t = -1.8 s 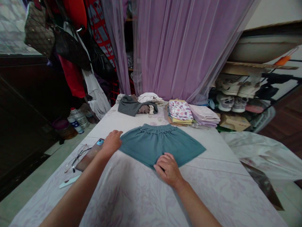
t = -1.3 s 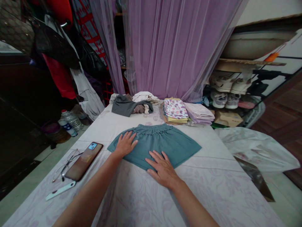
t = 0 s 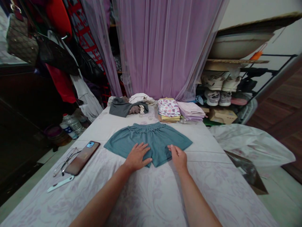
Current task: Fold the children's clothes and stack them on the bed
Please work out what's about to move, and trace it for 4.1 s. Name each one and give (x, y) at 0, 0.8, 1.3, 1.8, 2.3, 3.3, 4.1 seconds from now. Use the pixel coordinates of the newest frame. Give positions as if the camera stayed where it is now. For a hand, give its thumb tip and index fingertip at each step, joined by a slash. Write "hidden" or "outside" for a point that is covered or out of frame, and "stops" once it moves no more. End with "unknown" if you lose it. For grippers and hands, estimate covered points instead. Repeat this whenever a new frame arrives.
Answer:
left hand: (152, 161)/(151, 149) (145, 157)/(146, 158) (144, 159)/(151, 156) (151, 164)/(154, 163) (153, 166)/(156, 166) (126, 147)/(128, 145) (108, 147)/(110, 147)
right hand: (172, 145)/(167, 148) (160, 162)/(156, 160) (156, 164)/(152, 164) (188, 141)/(189, 140) (193, 141)/(194, 139) (145, 165)/(145, 164) (148, 163)/(146, 164)

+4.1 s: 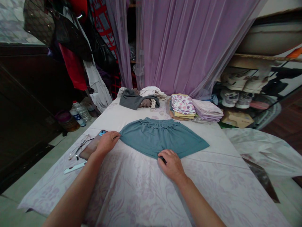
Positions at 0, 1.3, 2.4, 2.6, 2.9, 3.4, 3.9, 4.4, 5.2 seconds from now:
left hand: (119, 137)/(121, 137) (115, 137)/(118, 136) (136, 139)/(137, 133) (136, 139)/(137, 133) (136, 139)/(135, 130) (137, 139)/(134, 130) (136, 139)/(136, 132) (143, 138)/(144, 134) (164, 135)/(163, 137)
right hand: (161, 157)/(158, 158) (161, 160)/(160, 162) (161, 159)/(158, 161) (163, 156)/(159, 158) (163, 156)/(160, 158) (178, 150)/(174, 150) (201, 141)/(205, 141) (194, 138)/(193, 137) (178, 137)/(173, 137)

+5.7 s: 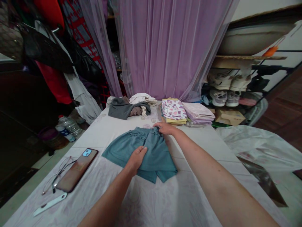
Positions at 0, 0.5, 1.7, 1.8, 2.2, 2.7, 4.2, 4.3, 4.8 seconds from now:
teal children's shorts: (143, 153) (138, 152) (144, 116) (147, 131) (151, 138) (155, 120) (152, 146) stops
left hand: (148, 147)/(149, 149) (122, 142)/(122, 144) (122, 124)/(125, 121) (127, 142)/(132, 139) (133, 144)/(136, 142) (131, 123)/(136, 120) (133, 139)/(134, 138) (131, 142)/(130, 144) (129, 148)/(126, 150)
right hand: (159, 130)/(153, 127) (140, 126)/(138, 125) (166, 116)/(161, 113) (172, 133)/(165, 130) (175, 141)/(168, 138) (181, 130)/(174, 123) (157, 149)/(157, 141) stops

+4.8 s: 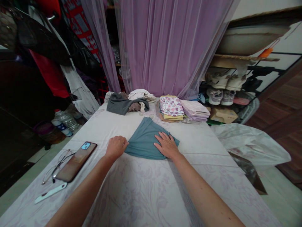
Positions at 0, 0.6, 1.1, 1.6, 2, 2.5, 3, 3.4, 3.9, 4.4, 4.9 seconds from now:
left hand: (127, 142)/(125, 145) (127, 153)/(128, 150) (124, 151)/(127, 150) (148, 143)/(148, 135) (144, 123)/(145, 122) (147, 122)/(147, 120) (142, 129)/(146, 130) (139, 138)/(144, 138) (139, 139)/(142, 138) (148, 138)/(149, 131) (133, 131)/(133, 131)
right hand: (155, 143)/(155, 136) (156, 155)/(154, 154) (155, 157)/(153, 158) (158, 140)/(158, 134) (160, 140)/(159, 136) (160, 140)/(158, 136) (167, 137)/(163, 137) (168, 135)/(165, 133) (167, 137)/(162, 137) (152, 139)/(152, 132) (151, 142)/(151, 134)

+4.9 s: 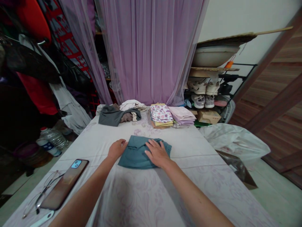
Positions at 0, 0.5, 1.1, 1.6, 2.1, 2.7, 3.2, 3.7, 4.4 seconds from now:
teal children's shorts: (143, 153) (144, 153) (156, 153) (162, 154) (162, 155) (166, 153) (171, 153) (171, 153) (168, 107)
left hand: (127, 142)/(127, 142) (134, 146)/(129, 145) (154, 141)/(153, 134) (156, 146)/(156, 143) (157, 150)/(153, 148) (158, 153)/(159, 145) (162, 161)/(161, 159) (160, 161)/(159, 161) (165, 115)/(164, 118)
right hand: (145, 151)/(145, 143) (140, 157)/(140, 148) (167, 141)/(163, 139) (169, 142)/(168, 139) (161, 137)/(160, 130) (167, 140)/(164, 138) (173, 136)/(172, 134) (177, 137)/(180, 137) (168, 93)/(168, 91)

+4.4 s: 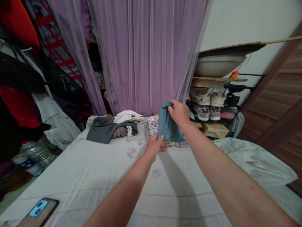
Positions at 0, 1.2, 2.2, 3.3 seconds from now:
teal children's shorts: (168, 124) (158, 122) (160, 125) (162, 126)
left hand: (165, 134)/(164, 136) (135, 158)/(137, 159) (134, 157)/(136, 157) (120, 146)/(119, 142)
right hand: (169, 106)/(168, 103) (164, 118)/(166, 121) (151, 127)/(153, 123) (157, 157)/(155, 157)

